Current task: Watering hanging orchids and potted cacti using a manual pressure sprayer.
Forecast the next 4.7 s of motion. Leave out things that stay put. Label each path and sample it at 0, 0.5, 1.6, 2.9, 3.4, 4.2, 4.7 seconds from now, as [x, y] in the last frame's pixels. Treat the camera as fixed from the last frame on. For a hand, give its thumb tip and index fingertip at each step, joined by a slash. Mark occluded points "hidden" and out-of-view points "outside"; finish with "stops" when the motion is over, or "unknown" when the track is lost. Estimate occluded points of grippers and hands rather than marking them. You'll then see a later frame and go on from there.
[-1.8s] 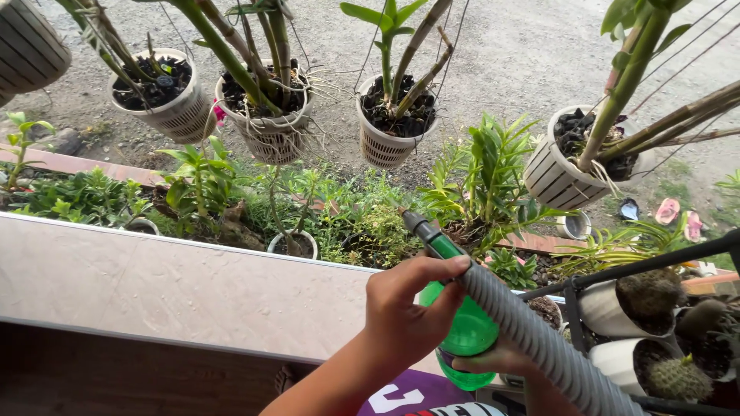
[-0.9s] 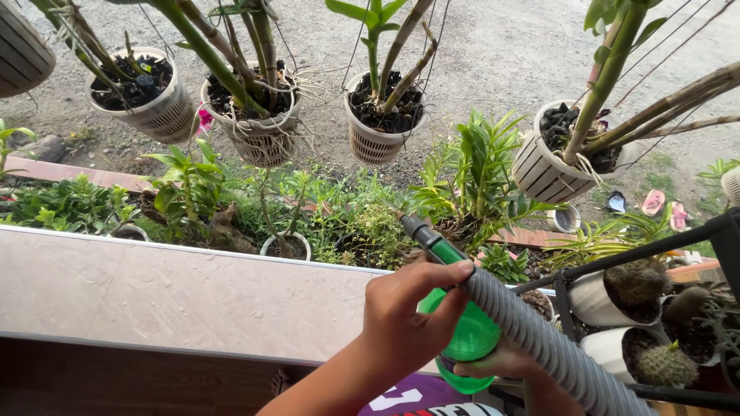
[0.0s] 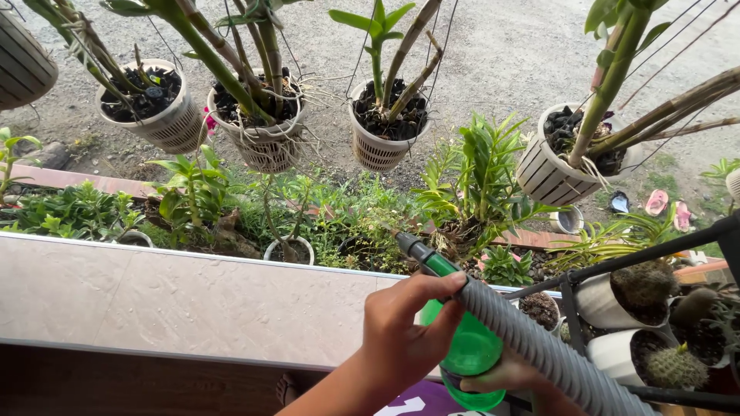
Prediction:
green bottle pressure sprayer with gray pump: [476, 312] [495, 295] [455, 294] [233, 387] [140, 377] [107, 382] [76, 382]
left hand: [463, 298]/[458, 280] [489, 285]/[497, 269] [435, 282]/[438, 265] [126, 373]/[117, 353] [27, 349]/[19, 331] outside outside
right hand: [467, 385]/[461, 297] [463, 365]/[475, 273] [428, 364]/[438, 272] outside/[279, 379] outside/[200, 375] [126, 413]/[185, 373] [96, 404]/[174, 359]

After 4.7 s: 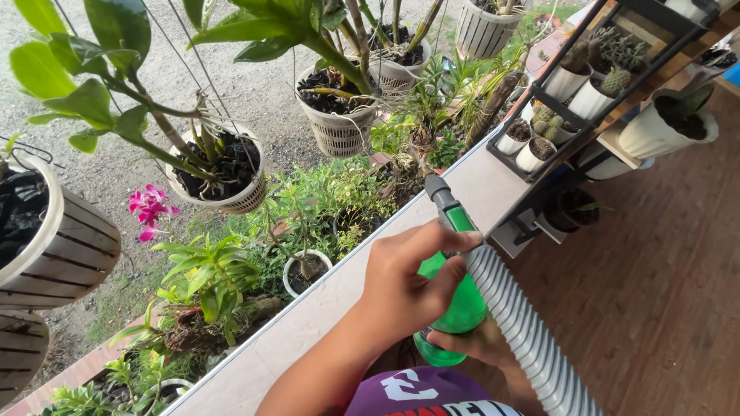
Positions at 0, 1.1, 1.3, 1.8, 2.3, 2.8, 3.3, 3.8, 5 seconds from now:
green bottle pressure sprayer with gray pump: [472, 278] [470, 290] [467, 294] [468, 298] [493, 269] [528, 204] [514, 160] [514, 118] [517, 97]
left hand: [458, 262]/[470, 241] [456, 273]/[461, 253] [453, 277]/[458, 258] [452, 280]/[457, 259] [485, 247]/[490, 230] [531, 183]/[536, 168] [518, 141]/[520, 125] [542, 84]/[549, 67] [542, 62]/[545, 47]
right hand: [439, 338]/[439, 279] [441, 360]/[439, 302] [444, 365]/[443, 307] [445, 370]/[449, 314] [471, 338]/[462, 279] [516, 270]/[489, 219] [510, 226]/[480, 179] [502, 186]/[468, 151] [508, 165]/[472, 131]

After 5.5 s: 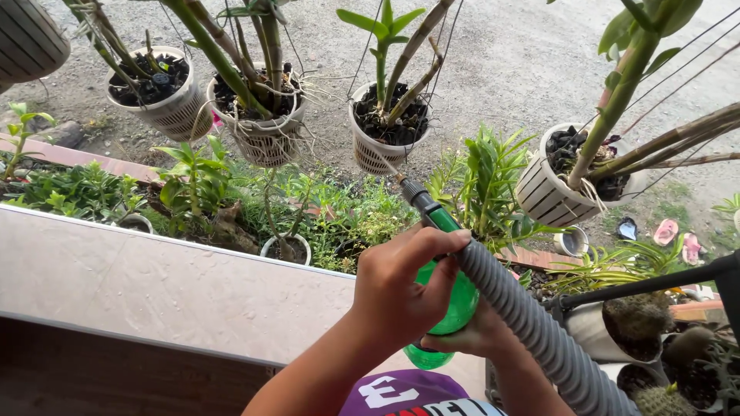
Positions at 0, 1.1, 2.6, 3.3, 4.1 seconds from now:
green bottle pressure sprayer with gray pump: [468, 275] [451, 300] [347, 339] [370, 337] [379, 334]
left hand: [459, 252]/[462, 238] [438, 284]/[444, 267] [325, 321]/[321, 303] [340, 322]/[337, 304] [352, 314]/[348, 297]
right hand: [428, 346]/[444, 265] [417, 363]/[396, 308] [318, 398]/[355, 290] [345, 401]/[378, 299] [362, 401]/[382, 294]

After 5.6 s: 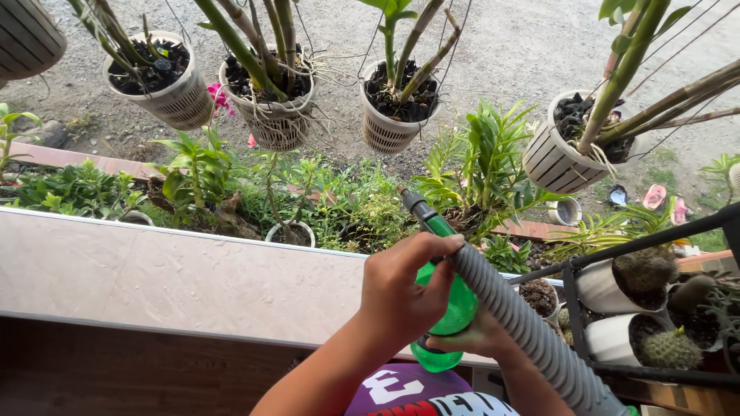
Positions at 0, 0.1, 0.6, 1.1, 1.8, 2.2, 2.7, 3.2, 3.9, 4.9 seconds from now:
green bottle pressure sprayer with gray pump: [462, 278] [463, 280] [467, 285] [464, 290] [474, 288] [461, 279] [442, 259] [309, 260] [256, 233] [270, 230]
left hand: [452, 257]/[455, 242] [451, 259]/[455, 243] [456, 262]/[459, 247] [451, 271]/[455, 255] [465, 265]/[471, 252] [447, 265]/[454, 249] [430, 246]/[424, 218] [303, 201]/[285, 215] [236, 175]/[220, 187] [256, 179]/[234, 187]
right hand: [432, 347]/[445, 272] [433, 348]/[444, 272] [431, 349]/[454, 253] [438, 358]/[445, 266] [440, 351]/[456, 261] [422, 339]/[423, 258] [405, 321]/[414, 241] [361, 326]/[339, 280] [277, 278]/[308, 283] [277, 277]/[306, 283]

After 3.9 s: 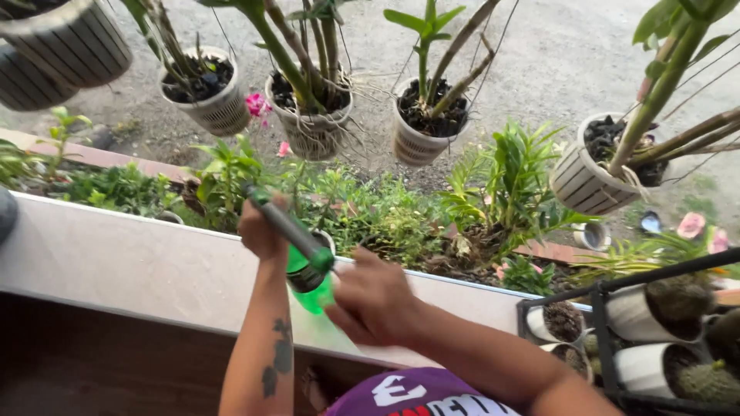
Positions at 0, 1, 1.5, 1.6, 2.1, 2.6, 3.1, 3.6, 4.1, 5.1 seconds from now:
green bottle pressure sprayer with gray pump: [299, 250] [312, 247] [346, 250] [376, 241] [642, 176] [678, 156] [588, 177] [606, 179] [653, 178] [675, 174]
left hand: [281, 193]/[265, 203] [297, 197]/[277, 203] [336, 218]/[317, 211] [371, 212]/[353, 202] [657, 152]/[705, 115] [705, 116]/outside [579, 137]/[622, 106] [594, 137]/[639, 102] [644, 136]/[705, 99] [669, 126]/[739, 86]
right hand: [325, 296]/[354, 302] [324, 294]/[350, 302] [447, 258]/[431, 273] [453, 247]/[436, 251] [488, 232]/[599, 183] [547, 171]/[605, 149] [466, 227]/[574, 177] [476, 227]/[565, 170] [502, 214]/[594, 166] [510, 220]/[627, 152]

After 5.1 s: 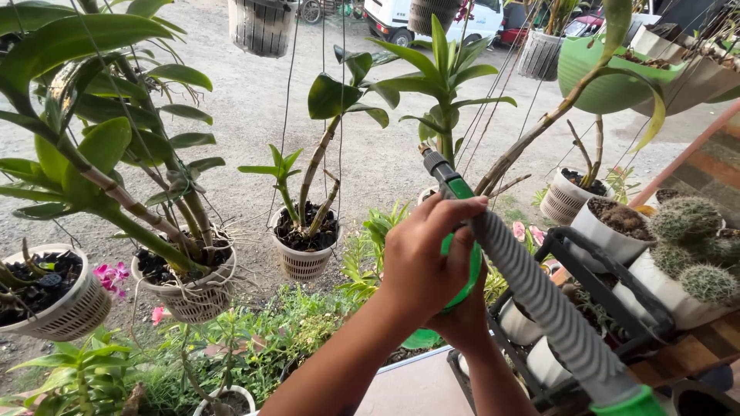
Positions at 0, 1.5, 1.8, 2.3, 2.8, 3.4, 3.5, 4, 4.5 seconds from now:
green bottle pressure sprayer with gray pump: [482, 246] [474, 261] [470, 256] [478, 258] [496, 257] [510, 253] [510, 253] [498, 260] [430, 306]
left hand: [464, 226]/[481, 202] [460, 238]/[469, 214] [452, 232]/[462, 210] [465, 232]/[470, 209] [483, 237]/[496, 216] [496, 230]/[510, 210] [497, 230]/[512, 209] [486, 237]/[496, 219] [414, 278]/[413, 258]
right hand: [408, 311]/[453, 231] [413, 325]/[465, 262] [410, 326]/[459, 258] [418, 322]/[471, 264] [425, 322]/[479, 258] [432, 318]/[489, 254] [434, 319]/[491, 254] [432, 330]/[475, 254] [406, 382]/[420, 313]

